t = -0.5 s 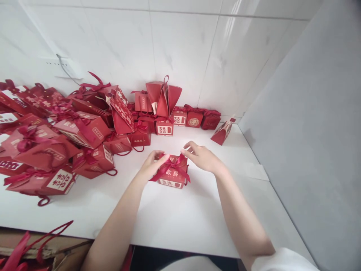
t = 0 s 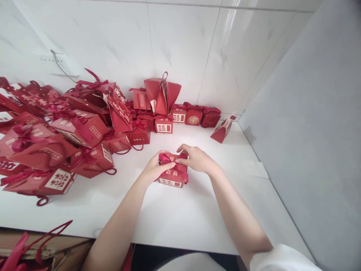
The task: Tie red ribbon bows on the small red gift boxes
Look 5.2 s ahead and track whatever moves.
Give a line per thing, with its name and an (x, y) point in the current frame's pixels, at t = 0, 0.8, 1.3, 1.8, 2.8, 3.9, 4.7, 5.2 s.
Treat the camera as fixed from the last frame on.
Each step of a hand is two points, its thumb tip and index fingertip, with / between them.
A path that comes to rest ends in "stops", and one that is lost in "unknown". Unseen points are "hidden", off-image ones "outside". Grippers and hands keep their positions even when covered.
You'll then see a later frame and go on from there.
small red gift box with ribbon bow: (173, 171) (173, 171) (172, 168) (171, 165) (169, 165) (170, 152) (167, 154) (161, 154)
left hand: (176, 163)/(171, 156) (176, 163)/(170, 157) (175, 160)/(169, 155) (171, 157)/(165, 152) (158, 152)/(158, 155) (162, 150)/(161, 141) (152, 151)/(151, 145) (140, 147)/(143, 142)
right hand: (177, 160)/(178, 154) (184, 152)/(185, 157) (174, 161)/(173, 150) (171, 155)/(173, 154) (181, 147)/(177, 156) (184, 146)/(176, 141) (182, 161)/(182, 159) (175, 164)/(174, 157)

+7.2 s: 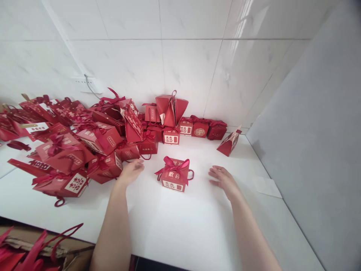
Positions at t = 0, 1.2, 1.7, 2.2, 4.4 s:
small red gift box with ribbon bow: (175, 175) (159, 225) (59, 252) outside hidden
small red gift box with ribbon bow: (64, 151) (64, 151) (64, 151) (64, 151) (61, 144)
left hand: (145, 166)/(143, 162) (169, 266)/(160, 203) unknown
right hand: (214, 167)/(213, 168) (203, 181)/(201, 174) (199, 182)/(198, 180) (198, 184)/(197, 182) (194, 179)/(191, 181)

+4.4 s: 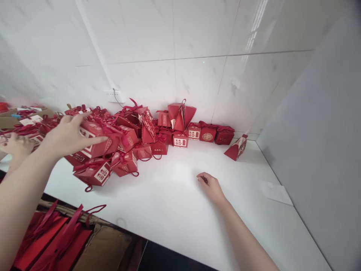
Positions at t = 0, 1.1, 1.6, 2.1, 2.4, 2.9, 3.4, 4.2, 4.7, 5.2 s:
small red gift box with ribbon bow: (98, 139) (193, 173) (189, 172) (190, 173) (190, 173) (191, 173) (191, 173) (187, 174) (188, 175) (194, 181)
left hand: (108, 138)/(91, 114) (189, 172)/(187, 155) (186, 159)/(187, 160) (191, 167)/(187, 167) (191, 167)/(186, 168) (190, 167)/(185, 168) (189, 161)/(189, 164) (184, 160)/(186, 162) (187, 167)/(180, 166) (194, 176)/(187, 174)
right hand: (200, 177)/(197, 179) (225, 165)/(215, 157) (213, 167)/(210, 164) (202, 173)/(204, 180) (205, 172)/(206, 171) (195, 190)/(190, 189) (191, 190)/(182, 178) (194, 182)/(189, 188) (198, 188)/(196, 197) (207, 169)/(206, 178)

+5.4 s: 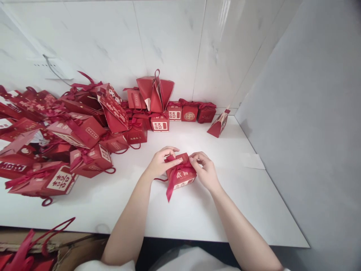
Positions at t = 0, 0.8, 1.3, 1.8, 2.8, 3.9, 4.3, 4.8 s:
left hand: (179, 160)/(173, 161) (184, 168)/(180, 166) (183, 168)/(179, 165) (184, 170)/(180, 167) (170, 165)/(176, 163) (175, 156)/(179, 154) (174, 154)/(177, 151) (174, 152)/(179, 151)
right hand: (191, 158)/(193, 166) (189, 160)/(191, 161) (192, 164)/(193, 162) (191, 157)/(190, 161) (191, 157)/(187, 157) (194, 155)/(194, 151) (192, 158)/(189, 153) (194, 154)/(194, 151)

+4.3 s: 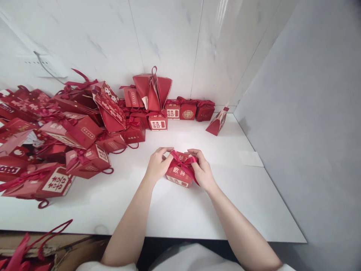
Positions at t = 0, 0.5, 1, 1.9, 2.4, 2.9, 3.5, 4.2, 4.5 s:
small red gift box with ribbon bow: (180, 169) (184, 165) (189, 162) (187, 162) (187, 163) (188, 162) (187, 163) (185, 165) (177, 155)
left hand: (173, 154)/(175, 151) (173, 151)/(178, 150) (177, 150)/(181, 149) (177, 149)/(175, 142) (176, 149)/(183, 146) (175, 148)/(182, 145) (176, 150)/(183, 150) (179, 152)/(179, 149) (169, 145)/(167, 143)
right hand: (190, 157)/(188, 152) (193, 153)/(193, 150) (198, 152)/(197, 145) (198, 152)/(195, 147) (198, 153)/(196, 147) (199, 153)/(196, 147) (198, 154)/(194, 147) (193, 156)/(191, 147) (192, 156)/(196, 145)

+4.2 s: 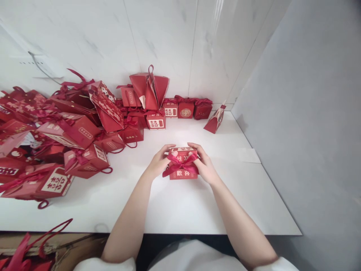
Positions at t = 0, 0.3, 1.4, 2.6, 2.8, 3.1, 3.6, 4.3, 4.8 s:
small red gift box with ribbon bow: (183, 163) (175, 153) (181, 165) (176, 147) (174, 146) (175, 147) (176, 159) (177, 159) (178, 164)
left hand: (176, 151)/(177, 147) (167, 143)/(165, 142) (175, 160)/(175, 148) (177, 157)/(163, 132) (175, 153)/(163, 134) (170, 161)/(168, 147) (166, 148)/(164, 144) (175, 154)/(177, 153) (177, 157)/(179, 158)
right hand: (190, 154)/(188, 145) (190, 154)/(194, 143) (192, 152)/(194, 150) (184, 157)/(188, 145) (182, 158)/(189, 144) (182, 164)/(185, 151) (193, 150)/(192, 149) (190, 156)/(187, 154) (188, 155)/(184, 148)

